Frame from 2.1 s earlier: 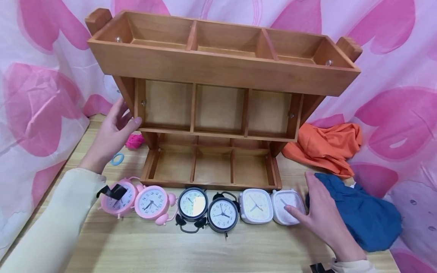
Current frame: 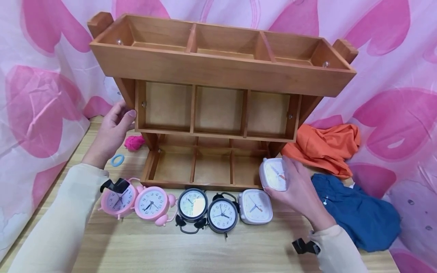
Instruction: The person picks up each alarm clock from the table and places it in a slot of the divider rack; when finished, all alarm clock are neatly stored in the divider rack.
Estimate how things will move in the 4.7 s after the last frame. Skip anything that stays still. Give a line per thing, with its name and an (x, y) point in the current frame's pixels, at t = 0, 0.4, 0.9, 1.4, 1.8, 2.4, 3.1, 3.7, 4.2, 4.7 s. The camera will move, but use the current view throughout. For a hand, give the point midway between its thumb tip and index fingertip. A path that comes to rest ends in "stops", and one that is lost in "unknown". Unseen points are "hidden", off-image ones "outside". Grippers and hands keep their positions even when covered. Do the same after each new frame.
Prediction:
white square alarm clock: (274, 174) (258, 166) (250, 165) stops
white square alarm clock: (256, 206) (256, 206) (256, 206) (256, 206) (256, 206) (256, 206) (255, 207) (256, 209) (259, 210) (264, 202)
right hand: (275, 172) (258, 164) (248, 163) (249, 162) (262, 166) (272, 197) (259, 208) (259, 212) (263, 213) (269, 205)

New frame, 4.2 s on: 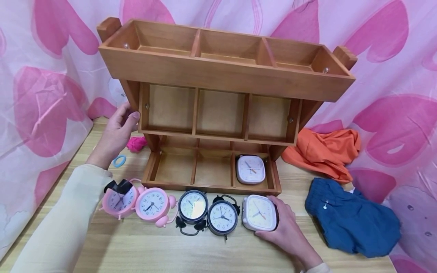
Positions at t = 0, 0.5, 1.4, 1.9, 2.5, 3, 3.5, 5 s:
white square alarm clock: (259, 212) (265, 204) (229, 168) (214, 167) (214, 167) (218, 165) stops
right hand: (263, 216) (269, 207) (231, 171) (217, 167) (216, 165) (230, 167) (244, 186) (223, 218)

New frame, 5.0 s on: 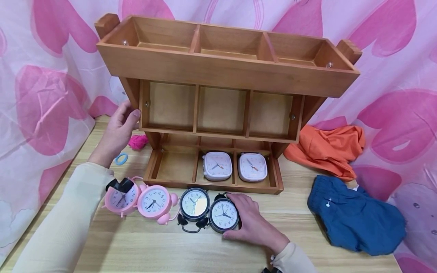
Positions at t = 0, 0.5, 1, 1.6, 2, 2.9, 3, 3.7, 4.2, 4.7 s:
black twin-bell alarm clock: (224, 214) (224, 214) (226, 215) (230, 191) (210, 175) (169, 160) (167, 161) (170, 164) stops
right hand: (225, 216) (224, 217) (226, 217) (228, 195) (208, 178) (167, 160) (165, 161) (169, 163) (170, 158) (194, 159)

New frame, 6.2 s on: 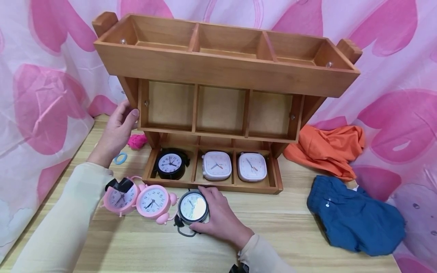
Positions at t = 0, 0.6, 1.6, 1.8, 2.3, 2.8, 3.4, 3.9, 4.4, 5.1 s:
black twin-bell alarm clock: (193, 207) (193, 207) (224, 182) (251, 157) (284, 118) (285, 114) (277, 111) stops
right hand: (193, 206) (190, 207) (222, 182) (250, 156) (284, 117) (285, 111) (278, 109) (273, 116) (264, 129) (203, 190)

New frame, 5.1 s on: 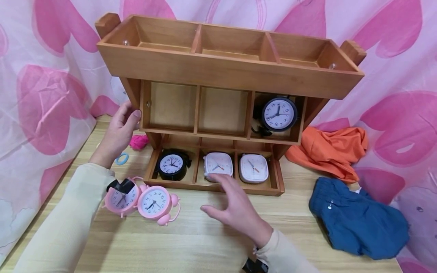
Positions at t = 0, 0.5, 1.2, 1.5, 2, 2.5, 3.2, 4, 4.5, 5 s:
pink twin-bell alarm clock: (155, 202) (155, 202) (154, 202) (154, 202) (154, 203) (158, 207) (193, 182) (231, 117) (224, 109) (221, 107)
right hand: (205, 191) (174, 208) (155, 209) (153, 206) (154, 205) (157, 210) (191, 186) (231, 118) (224, 107) (222, 107)

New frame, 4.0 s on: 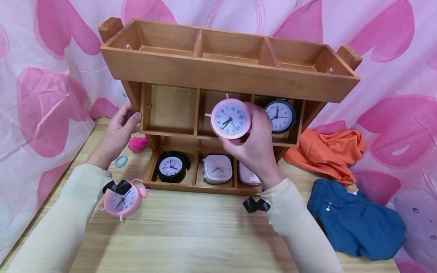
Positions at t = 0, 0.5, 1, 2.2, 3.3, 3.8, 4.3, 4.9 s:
pink twin-bell alarm clock: (231, 119) (224, 111) stops
right hand: (231, 120) (224, 110) (222, 109) (231, 113) (171, 193) (131, 204) (118, 208) (117, 208)

